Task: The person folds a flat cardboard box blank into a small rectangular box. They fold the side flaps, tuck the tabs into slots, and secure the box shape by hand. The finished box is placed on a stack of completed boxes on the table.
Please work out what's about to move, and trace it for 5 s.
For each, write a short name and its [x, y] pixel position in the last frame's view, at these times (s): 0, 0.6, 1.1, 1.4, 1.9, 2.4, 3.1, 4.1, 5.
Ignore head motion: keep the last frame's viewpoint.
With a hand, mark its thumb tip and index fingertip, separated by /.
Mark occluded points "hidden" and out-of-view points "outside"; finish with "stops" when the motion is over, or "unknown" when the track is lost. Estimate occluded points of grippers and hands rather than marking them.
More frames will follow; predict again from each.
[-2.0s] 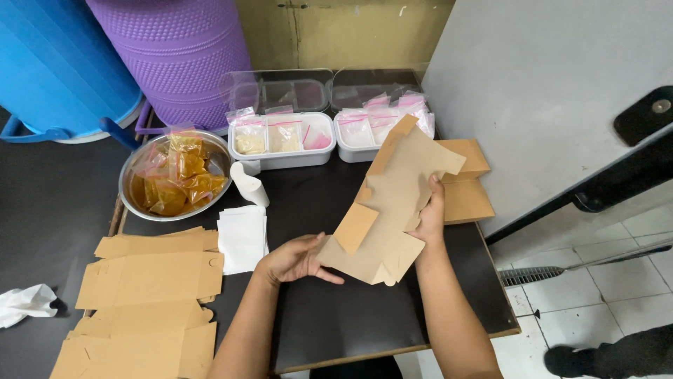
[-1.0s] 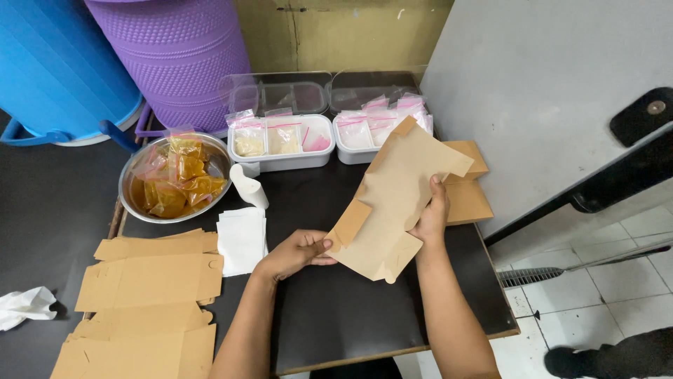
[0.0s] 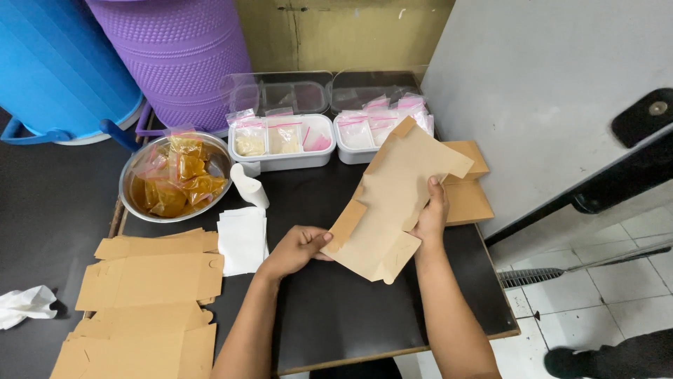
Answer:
brown cardboard box blank: [393, 201] [394, 201] [342, 234] [298, 209] [272, 194] [267, 192] [261, 193] [264, 193] [323, 235]
left hand: [333, 236]/[344, 236] [331, 248]/[343, 242] [337, 226]/[330, 211] [290, 198]/[279, 191] [265, 192]/[254, 190] [262, 193]/[251, 191] [252, 191]/[241, 189] [256, 192]/[243, 190] [317, 220]/[306, 202]
right hand: [431, 175]/[429, 171] [432, 171]/[423, 168] [362, 199]/[363, 182] [377, 189]/[353, 205] [351, 212]/[342, 209] [349, 208]/[343, 207] [349, 206]/[341, 208] [350, 209]/[344, 223] [394, 186]/[369, 176]

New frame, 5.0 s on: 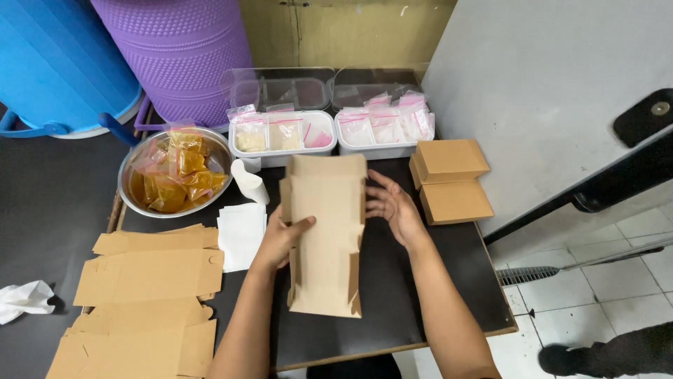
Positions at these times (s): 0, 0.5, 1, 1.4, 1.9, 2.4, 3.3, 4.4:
brown cardboard box blank: [325, 232] [334, 242] [333, 243] [325, 239] [329, 242] [346, 229] [334, 230] [331, 233]
left hand: [319, 217]/[308, 198] [319, 214]/[319, 201] [321, 209]/[307, 187] [288, 202]/[285, 187] [296, 203]/[285, 188] [371, 199]/[360, 188] [346, 219]/[355, 223] [346, 220]/[346, 217]
right hand: [396, 183]/[371, 174] [365, 211]/[360, 191] [370, 192]/[371, 176] [344, 222]/[366, 178] [349, 217]/[369, 193] [355, 208]/[371, 210] [347, 222]/[349, 210] [356, 209]/[354, 210]

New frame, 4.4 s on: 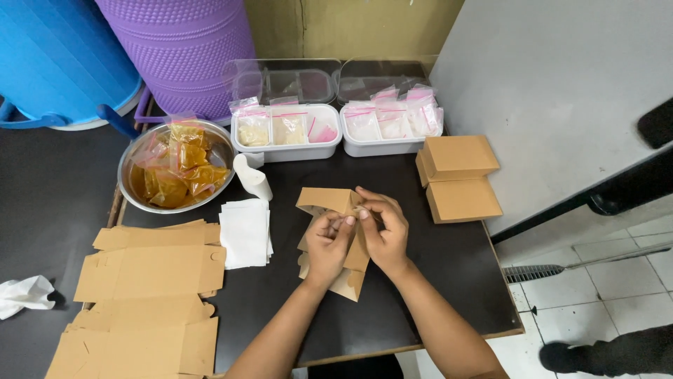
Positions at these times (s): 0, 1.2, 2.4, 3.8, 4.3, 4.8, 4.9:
brown cardboard box blank: [334, 232] [331, 233] [311, 224] [277, 223] [284, 218] [292, 215] [293, 215]
left hand: [350, 217]/[350, 215] [342, 217]/[342, 214] [351, 221]/[344, 215] [336, 208]/[339, 236] [340, 217]/[344, 210] [346, 212]/[343, 203] [345, 212]/[343, 204]
right hand: [361, 207]/[359, 208] [346, 221]/[346, 212] [343, 225]/[350, 209] [362, 217]/[363, 215] [346, 217]/[348, 207] [351, 207]/[351, 207] [352, 206]/[351, 207]

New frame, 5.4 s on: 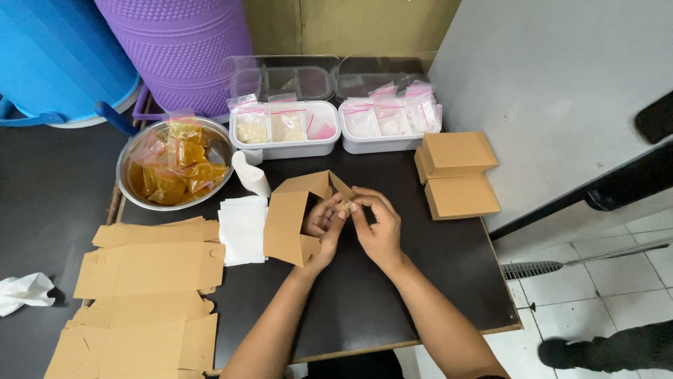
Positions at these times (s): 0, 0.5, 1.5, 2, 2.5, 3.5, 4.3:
brown cardboard box blank: [297, 211] [295, 207] [299, 212] [299, 197] [313, 187] [309, 202] [327, 207]
left hand: [344, 211]/[338, 191] [338, 209]/[335, 194] [337, 208]/[319, 193] [334, 209]/[329, 201] [342, 208]/[355, 208] [309, 201]/[313, 215] [333, 214]/[339, 218]
right hand: [352, 202]/[351, 205] [345, 206]/[346, 204] [341, 221]/[347, 208] [341, 220]/[344, 207] [340, 222]/[361, 184] [342, 231]/[342, 200] [347, 220]/[360, 221]

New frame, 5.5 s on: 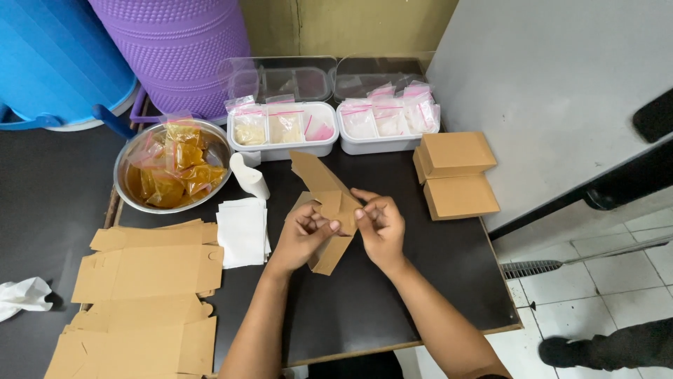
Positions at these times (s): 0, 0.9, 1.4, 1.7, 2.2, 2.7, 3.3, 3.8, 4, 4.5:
brown cardboard box blank: [326, 208] [321, 205] [337, 199] [314, 201] [330, 192] [337, 197] stops
left hand: [341, 224]/[338, 219] [344, 225]/[338, 220] [325, 221]/[325, 234] [344, 232]/[337, 235] [345, 222]/[348, 223] [343, 222]/[349, 220] [344, 224]/[345, 216] [342, 221]/[339, 217] [347, 225]/[344, 221] [344, 224]/[340, 212]
right hand: [361, 209]/[368, 212] [346, 221]/[356, 229] [382, 214]/[368, 226] [351, 250]/[349, 243] [352, 219]/[361, 220] [361, 213]/[369, 219] [364, 211]/[372, 217] [353, 212]/[368, 219] [367, 205]/[373, 197] [354, 209]/[357, 207]

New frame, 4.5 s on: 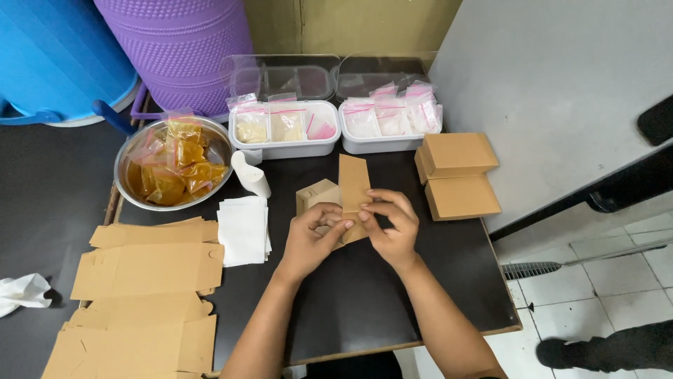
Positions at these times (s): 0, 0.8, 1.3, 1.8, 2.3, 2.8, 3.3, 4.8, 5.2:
brown cardboard box blank: [341, 199] [349, 201] [314, 201] [302, 204] [311, 202] [313, 204] [314, 205] [301, 202] [314, 203]
left hand: [347, 223]/[343, 211] [383, 250]/[383, 247] [336, 208]/[334, 207] [329, 202]/[332, 198] [338, 206]/[339, 192] [342, 206]/[344, 191] [346, 200]/[343, 198] [347, 219]/[342, 216] [354, 224]/[349, 218]
right hand: [357, 208]/[361, 206] [375, 211]/[379, 198] [340, 243]/[362, 181] [342, 213]/[350, 195] [353, 211]/[364, 210] [358, 209]/[369, 209] [365, 203]/[368, 207] [349, 211]/[356, 202] [359, 206]/[369, 205]

